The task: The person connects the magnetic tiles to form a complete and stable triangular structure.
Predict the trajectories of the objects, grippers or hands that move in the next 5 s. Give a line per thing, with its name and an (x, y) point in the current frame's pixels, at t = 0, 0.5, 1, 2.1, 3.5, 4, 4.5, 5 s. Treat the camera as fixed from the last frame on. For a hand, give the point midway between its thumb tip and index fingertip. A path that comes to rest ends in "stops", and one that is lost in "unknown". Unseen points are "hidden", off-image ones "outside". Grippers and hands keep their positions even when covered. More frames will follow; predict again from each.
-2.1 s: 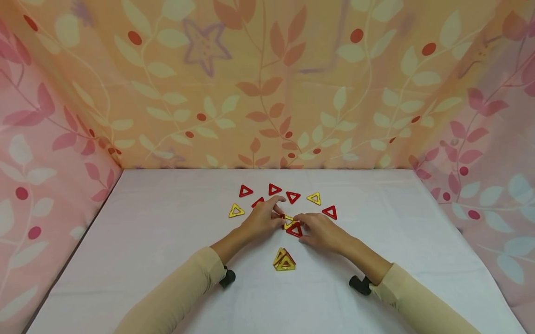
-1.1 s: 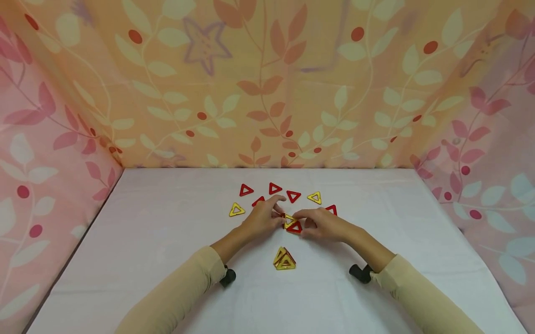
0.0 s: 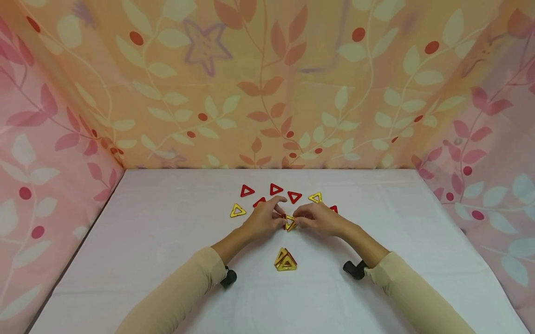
red triangular tile: hidden hidden hidden (321, 223) (305, 224) (301, 225) (296, 225) (295, 225)
right hand: (293, 222) (293, 221) (291, 222) (323, 222) (305, 226) (301, 226) (297, 226) (296, 224)

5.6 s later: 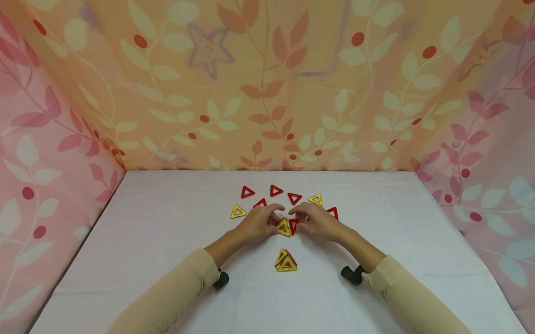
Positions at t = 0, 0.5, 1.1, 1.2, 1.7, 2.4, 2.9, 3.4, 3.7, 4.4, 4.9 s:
yellow magnetic tile assembly: (284, 227) (284, 227) (283, 227) (283, 227) (284, 227) (286, 235) (287, 240) stops
left hand: (281, 222) (281, 222) (281, 224) (281, 225) (281, 226) (283, 233) (285, 238) (283, 239) (267, 228) (240, 224) (249, 227)
right hand: (292, 222) (286, 222) (285, 224) (285, 224) (286, 225) (289, 233) (290, 238) (289, 239) (304, 227) (337, 213) (331, 215)

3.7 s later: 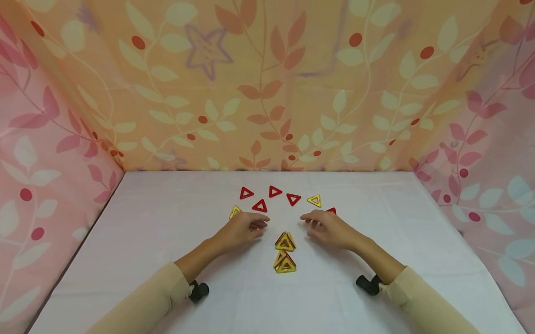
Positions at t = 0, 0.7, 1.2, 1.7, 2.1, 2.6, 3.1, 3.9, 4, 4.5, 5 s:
yellow triangular tile: (247, 229) (247, 229) (248, 232) (251, 230) (254, 228) (260, 225) (269, 222) (278, 220) (278, 220) stops
red triangular tile: (332, 212) (332, 212) (328, 218) (320, 218) (313, 219) (305, 220) (301, 219) (293, 220) stops
left hand: (266, 229) (239, 225) (247, 228) (252, 226) (255, 224) (261, 221) (268, 218) (278, 215) stops
right hand: (303, 228) (335, 213) (330, 215) (322, 218) (315, 220) (307, 221) (302, 221) (294, 221) stops

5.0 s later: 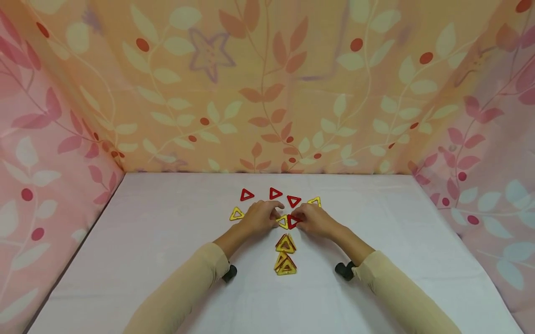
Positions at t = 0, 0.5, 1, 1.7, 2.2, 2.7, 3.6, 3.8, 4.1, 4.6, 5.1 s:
yellow triangular tile: (237, 214) (237, 214) (237, 214) (237, 214) (237, 214) (237, 214) (238, 214) (240, 215) (243, 216) (251, 217) (259, 219)
left hand: (281, 218) (280, 218) (280, 218) (280, 219) (278, 217) (257, 203) (234, 209) (235, 210) (239, 213) (249, 214) (257, 217)

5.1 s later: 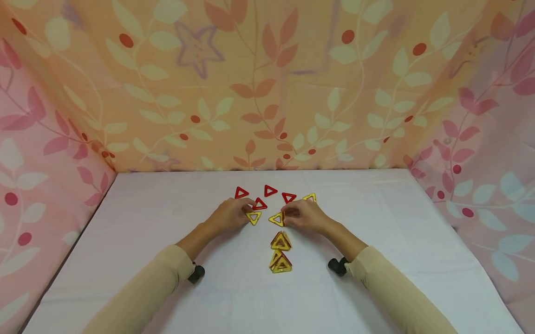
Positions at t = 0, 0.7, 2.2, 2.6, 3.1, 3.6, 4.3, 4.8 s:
yellow triangular tile: (253, 217) (262, 217) (267, 214) (270, 214) stops
left hand: (251, 215) (260, 214) (265, 209) (268, 209) stops

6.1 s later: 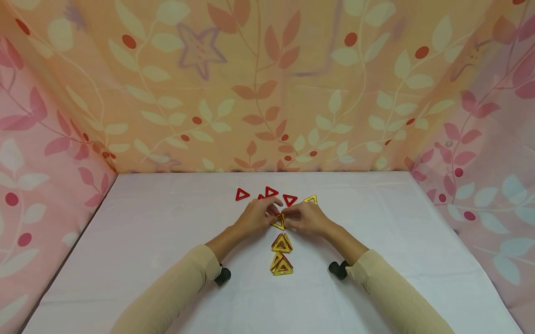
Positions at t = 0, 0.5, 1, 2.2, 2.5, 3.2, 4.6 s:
red triangular tile: (261, 199) (261, 199) (261, 199) (261, 199) (261, 199) (262, 202) (270, 217)
left hand: (278, 213) (274, 219) (276, 219) (272, 206) (262, 199) (259, 199) (267, 213)

